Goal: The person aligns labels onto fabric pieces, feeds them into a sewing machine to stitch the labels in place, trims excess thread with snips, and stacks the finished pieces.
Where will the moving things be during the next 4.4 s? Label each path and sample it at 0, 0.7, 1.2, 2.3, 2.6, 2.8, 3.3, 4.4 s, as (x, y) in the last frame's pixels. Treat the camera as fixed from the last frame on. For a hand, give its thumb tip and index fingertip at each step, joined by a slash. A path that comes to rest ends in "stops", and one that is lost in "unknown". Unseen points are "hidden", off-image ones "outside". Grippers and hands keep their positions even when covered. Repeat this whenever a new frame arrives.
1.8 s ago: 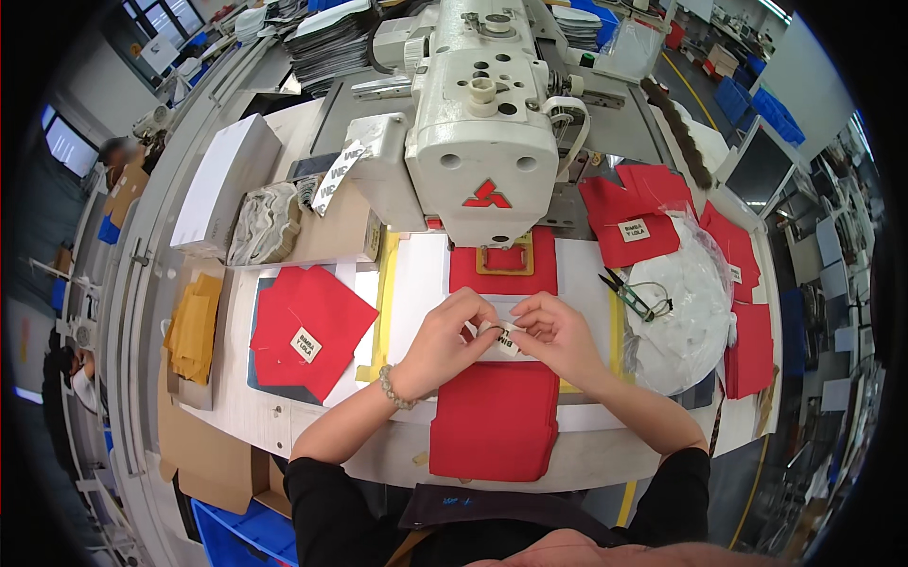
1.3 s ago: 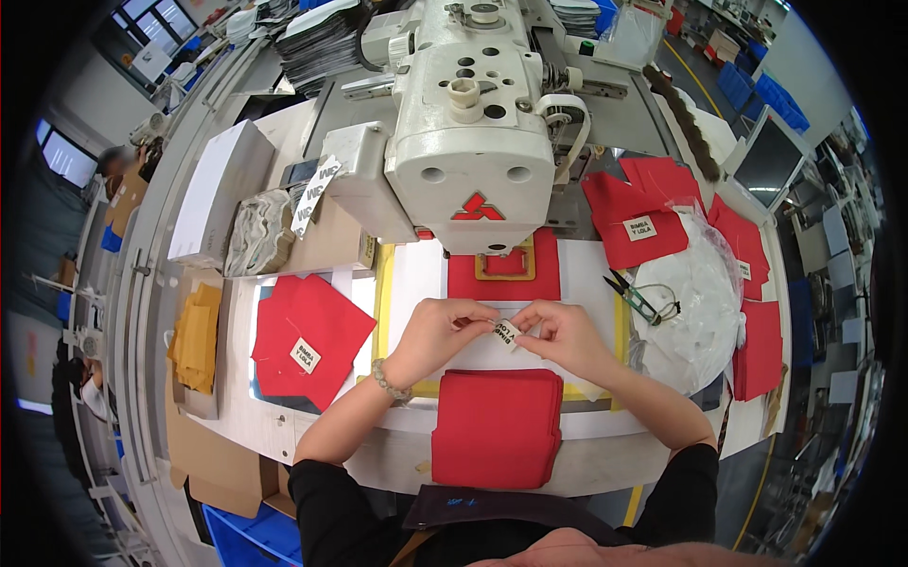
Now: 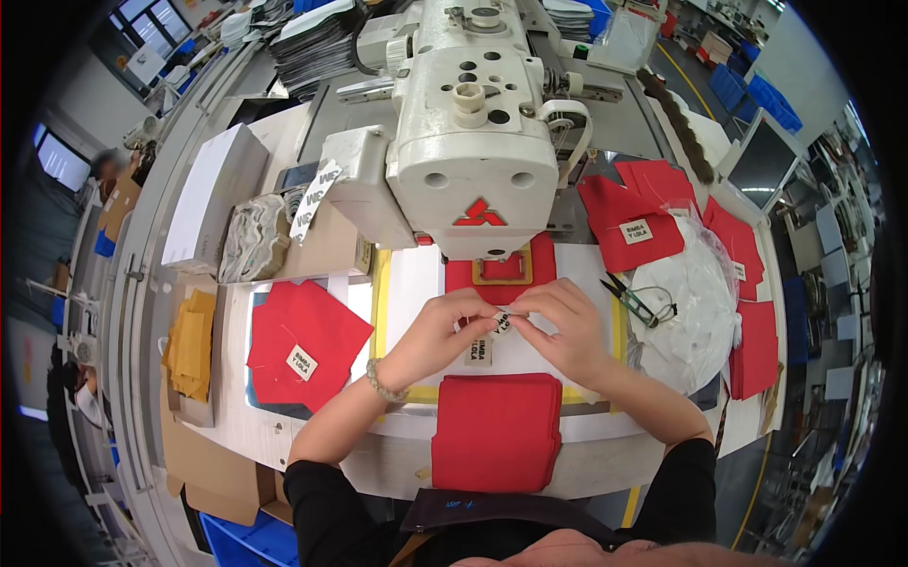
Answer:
cream BIMBA Y LOLA label: (502, 322) (504, 302) (504, 305) (507, 274) (506, 271) (504, 271) (510, 272) (516, 272)
left hand: (493, 326)/(496, 318) (490, 311)/(484, 303) (493, 310)/(489, 305) (498, 314)/(495, 272) (496, 326)/(490, 274) (496, 328)/(487, 275) (495, 327)/(496, 274) (495, 331)/(501, 279)
right hand: (517, 313)/(526, 307) (515, 315)/(511, 285) (519, 303)/(518, 295) (517, 264)/(521, 263) (517, 258)/(518, 256) (517, 258)/(515, 254) (521, 262)/(522, 255) (556, 275)/(531, 272)

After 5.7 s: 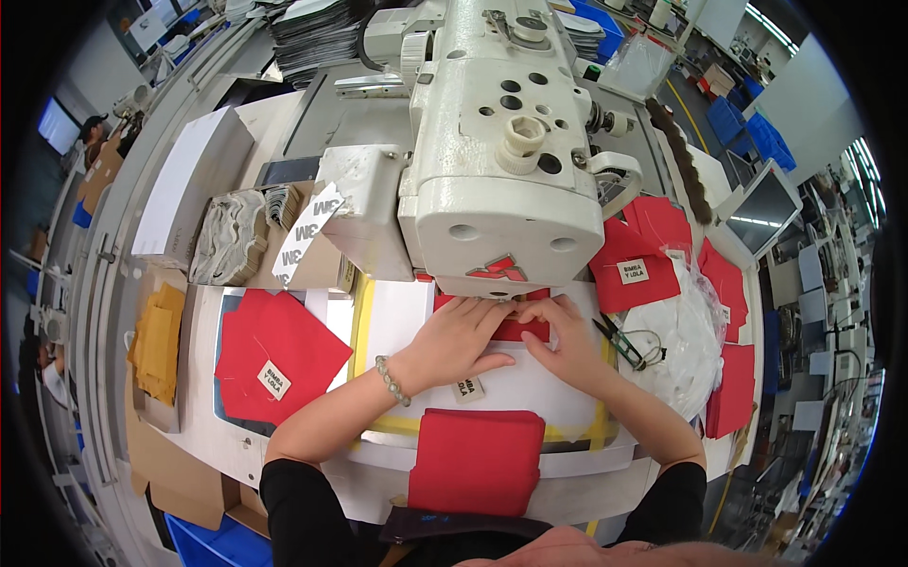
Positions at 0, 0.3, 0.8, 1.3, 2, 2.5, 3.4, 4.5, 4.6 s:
left hand: (512, 362)/(510, 311) (511, 363)/(512, 310) (512, 364)/(512, 306) (513, 370)/(512, 311) (517, 378)/(522, 318) (508, 386)/(515, 333) (464, 346)/(458, 304) (479, 343)/(455, 285) (477, 344)/(455, 285)
right hand: (526, 338)/(527, 320) (529, 291)/(522, 283) (520, 289)/(510, 283) (521, 292)/(510, 286) (530, 303)/(517, 292) (542, 321)/(522, 306) (517, 329)/(495, 309) (521, 327)/(498, 303) (519, 326)/(495, 302)

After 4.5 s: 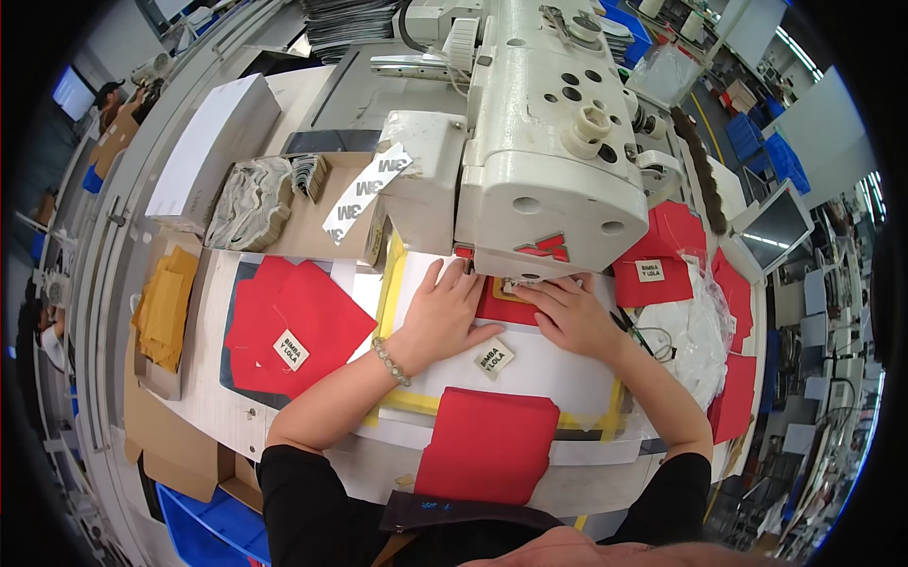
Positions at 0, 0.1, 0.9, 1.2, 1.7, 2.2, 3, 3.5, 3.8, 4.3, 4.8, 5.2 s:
cream BIMBA Y LOLA label: (519, 285) (521, 285) (520, 287) (518, 287) (518, 290) (509, 280) (497, 282) (490, 283) (490, 283) (490, 283) hidden hidden
left hand: (499, 328)/(480, 268) (497, 329)/(480, 269) (499, 329)/(480, 269) (500, 329)/(480, 268) (496, 332)/(479, 273) (490, 317)/(474, 260) (496, 311)/(469, 267) (472, 326)/(447, 270) (470, 324)/(449, 270) (449, 300)/(447, 271) (460, 300)/(473, 289) (465, 302)/(474, 292)
right hand: (540, 316)/(521, 290) (539, 314)/(518, 289) (545, 316)/(520, 292) (544, 317)/(519, 291) (540, 319)/(519, 296) (536, 306)/(513, 280) (547, 301)/(534, 285) (525, 325)/(507, 305) (530, 330)/(518, 311) (531, 334)/(524, 315) stops

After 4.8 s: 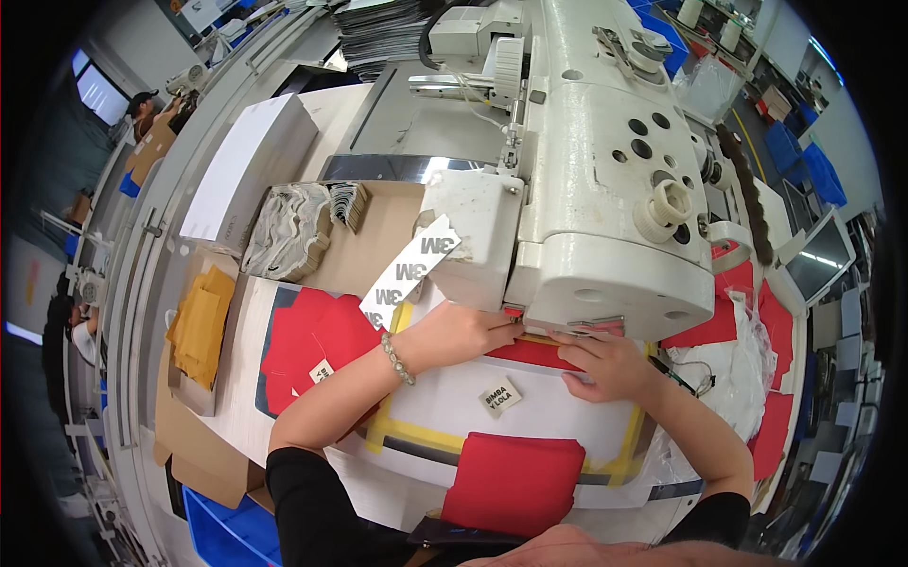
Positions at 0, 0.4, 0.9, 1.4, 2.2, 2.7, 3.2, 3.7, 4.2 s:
left hand: (502, 339)/(515, 328) (506, 341)/(516, 330) (521, 346)/(548, 327) (521, 353)/(546, 338) (490, 361)/(500, 344) (528, 370)/(537, 332) (507, 354)/(515, 333) (520, 343)/(542, 333) (514, 344)/(539, 332)

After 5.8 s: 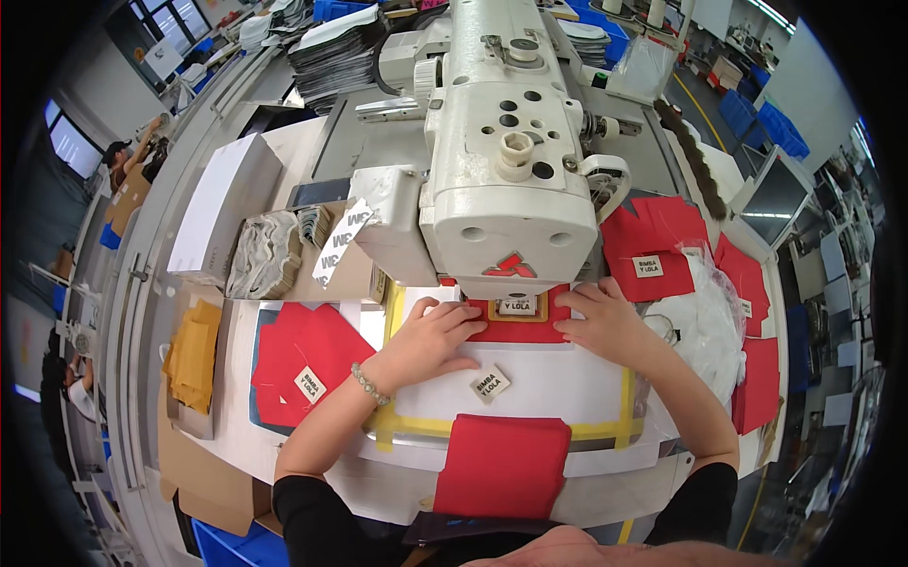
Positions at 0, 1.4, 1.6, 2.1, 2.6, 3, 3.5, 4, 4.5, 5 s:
cream BIMBA Y LOLA label: (518, 303) (508, 342) (506, 345) (509, 343) (461, 354) (445, 382) (429, 380) (332, 376) stops
red fabric piece: (518, 310) (507, 338) (506, 339) (507, 338) (443, 340) (425, 365) (413, 360) (325, 363) stops
green and black thread snips: (638, 334) (638, 334) (625, 320) (633, 324) (550, 339) (499, 333) (497, 332) (615, 325) (635, 346) (635, 346)
left hand: (476, 364)/(483, 325) (461, 383)/(479, 369) (460, 386)/(479, 371) (459, 383)/(482, 368) (431, 414)/(449, 398) (415, 441)/(430, 429) (401, 434)/(414, 422) (273, 386)/(282, 374) (401, 383)/(416, 372) (574, 430)/(577, 388)
right hand: (576, 336)/(565, 328) (571, 376)/(565, 369) (606, 350)/(610, 332) (639, 340)/(637, 321) (562, 351)/(551, 319) (523, 341)/(503, 323) (515, 340)/(500, 325) (621, 337)/(621, 308) (606, 412)/(613, 400) (612, 420)/(608, 412)

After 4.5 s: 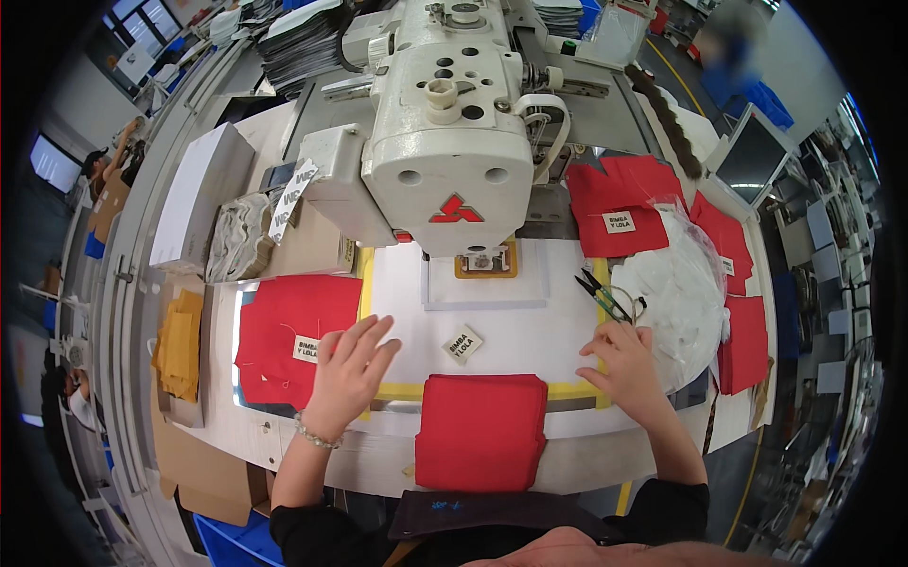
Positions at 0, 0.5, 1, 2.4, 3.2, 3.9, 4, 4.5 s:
left hand: (373, 350)/(387, 338) (549, 389)/(549, 345) (519, 345)/(524, 338) (470, 343)/(475, 281) (478, 341)/(476, 279) (478, 339)/(474, 279) (478, 340)/(474, 280) (483, 323)/(468, 264)
right hand: (584, 372)/(590, 359) (590, 379)/(585, 370) (554, 346)/(561, 331) (520, 315)/(512, 285) (522, 308)/(519, 283) stops

